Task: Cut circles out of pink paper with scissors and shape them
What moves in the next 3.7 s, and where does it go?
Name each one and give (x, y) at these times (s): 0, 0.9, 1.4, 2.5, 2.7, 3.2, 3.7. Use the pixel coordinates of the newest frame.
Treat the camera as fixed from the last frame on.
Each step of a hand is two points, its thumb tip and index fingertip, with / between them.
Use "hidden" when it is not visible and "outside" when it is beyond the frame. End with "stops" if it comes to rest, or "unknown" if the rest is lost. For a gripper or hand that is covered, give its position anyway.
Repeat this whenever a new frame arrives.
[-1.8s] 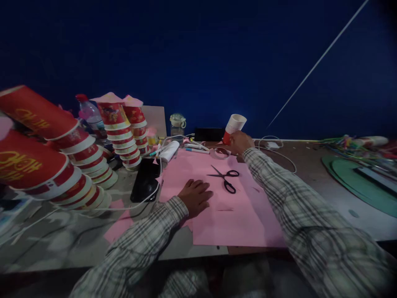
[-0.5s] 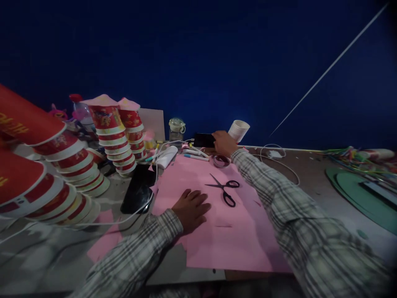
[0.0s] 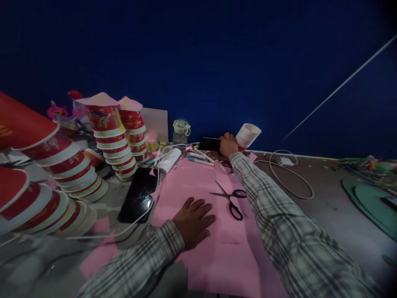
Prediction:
black smartphone: (212, 144) (231, 155) (220, 170) (225, 185) (223, 185) stops
left hand: (211, 234)/(215, 218) (208, 169)/(204, 154) (214, 194)/(212, 186) (208, 194)/(220, 191) (206, 194)/(219, 191) (211, 193)/(218, 189) (211, 192)/(218, 193)
right hand: (221, 143)/(221, 141) (242, 142)/(235, 143) (267, 145)/(250, 140) (247, 180)/(226, 176) (245, 182)/(229, 179) (240, 185)/(224, 182) (235, 185)/(224, 183)

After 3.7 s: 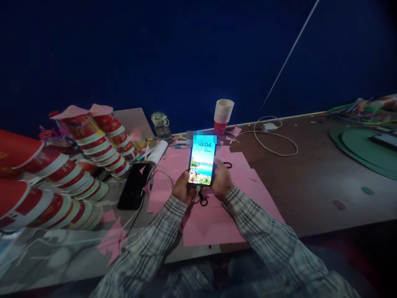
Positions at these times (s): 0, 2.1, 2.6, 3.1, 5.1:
black smartphone: (202, 161) (196, 147) (197, 134) (197, 127) (198, 128)
left hand: (190, 169)/(198, 169) (180, 150)/(185, 153) unknown
right hand: (209, 159)/(201, 159) (235, 145)/(218, 144) (235, 144)/(217, 144) (232, 145)/(213, 146) (222, 155)/(218, 156)

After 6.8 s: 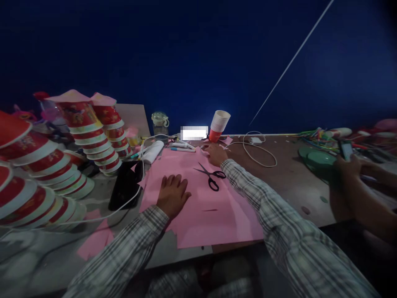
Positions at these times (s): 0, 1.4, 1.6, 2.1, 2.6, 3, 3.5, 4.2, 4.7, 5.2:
small red paper cup: hidden (195, 146) (191, 150) (192, 147) (190, 146) (168, 147) stops
metal bangle ring: (205, 149) (205, 149) (205, 149) (205, 149) (205, 149) (205, 149) (208, 150) (197, 173) (191, 183) (192, 190)
left hand: (190, 191)/(188, 182) (189, 192)/(187, 182) (189, 193)/(188, 182) (189, 193)/(188, 182) (189, 193)/(188, 182) (189, 193)/(187, 183) (189, 192)/(187, 182) (194, 192)/(181, 166) (197, 195)/(187, 167) (198, 206)/(191, 173)
right hand: (208, 152)/(207, 150) (203, 148)/(202, 149) (198, 151)/(197, 152) (201, 145)/(198, 136) (196, 151)/(192, 144) (171, 148)/(168, 140) (207, 154)/(206, 153) (208, 170)/(205, 171) (208, 174)/(204, 173) (214, 174)/(216, 169)

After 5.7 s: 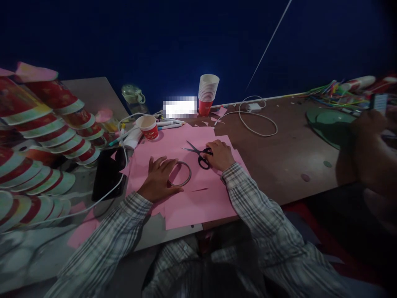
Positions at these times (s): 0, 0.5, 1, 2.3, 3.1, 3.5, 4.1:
left hand: (184, 190)/(179, 160) (182, 193)/(179, 162) (183, 193)/(180, 163) (178, 196)/(175, 160) (172, 191)/(172, 162) (166, 177)/(168, 160) (170, 179)/(170, 160)
right hand: (203, 154)/(205, 147) (207, 152)/(206, 147) (197, 161)/(198, 150) (183, 198)/(175, 169) (184, 193)/(176, 169) (197, 161)/(191, 146) (192, 163)/(187, 153)

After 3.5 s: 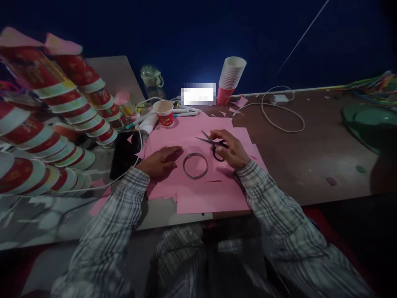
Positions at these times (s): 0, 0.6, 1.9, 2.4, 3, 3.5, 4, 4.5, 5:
left hand: (179, 164)/(182, 147) (184, 166)/(184, 148) (205, 180)/(201, 152) (199, 176)/(196, 149) (194, 180)/(195, 154) (194, 182)/(197, 155) stops
right hand: (215, 149)/(208, 134) (209, 151)/(203, 141) (210, 155)/(206, 151) stops

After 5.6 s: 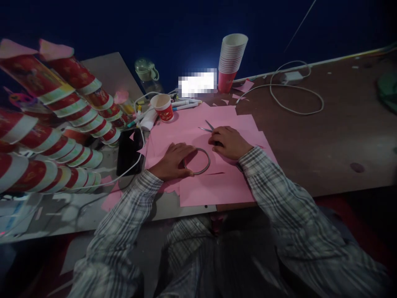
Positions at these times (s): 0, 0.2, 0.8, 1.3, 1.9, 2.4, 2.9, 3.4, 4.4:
white pen: hidden hidden hidden hidden hidden hidden (191, 101) (211, 98) (233, 146)
left hand: (196, 176)/(197, 149) (196, 176)/(198, 149) (196, 177)/(198, 148) (195, 177)/(198, 148) (199, 178)/(195, 152) (201, 177)/(192, 154) (203, 178)/(192, 157) (199, 178)/(192, 156) (198, 175)/(194, 152)
right hand: (212, 148)/(209, 143) (212, 147)/(209, 144) (201, 157)/(197, 145) (198, 173)/(190, 145) (200, 175)/(192, 152) (196, 96)/(196, 100) (190, 100)/(194, 100) (223, 101)/(218, 95) (238, 143)/(233, 142)

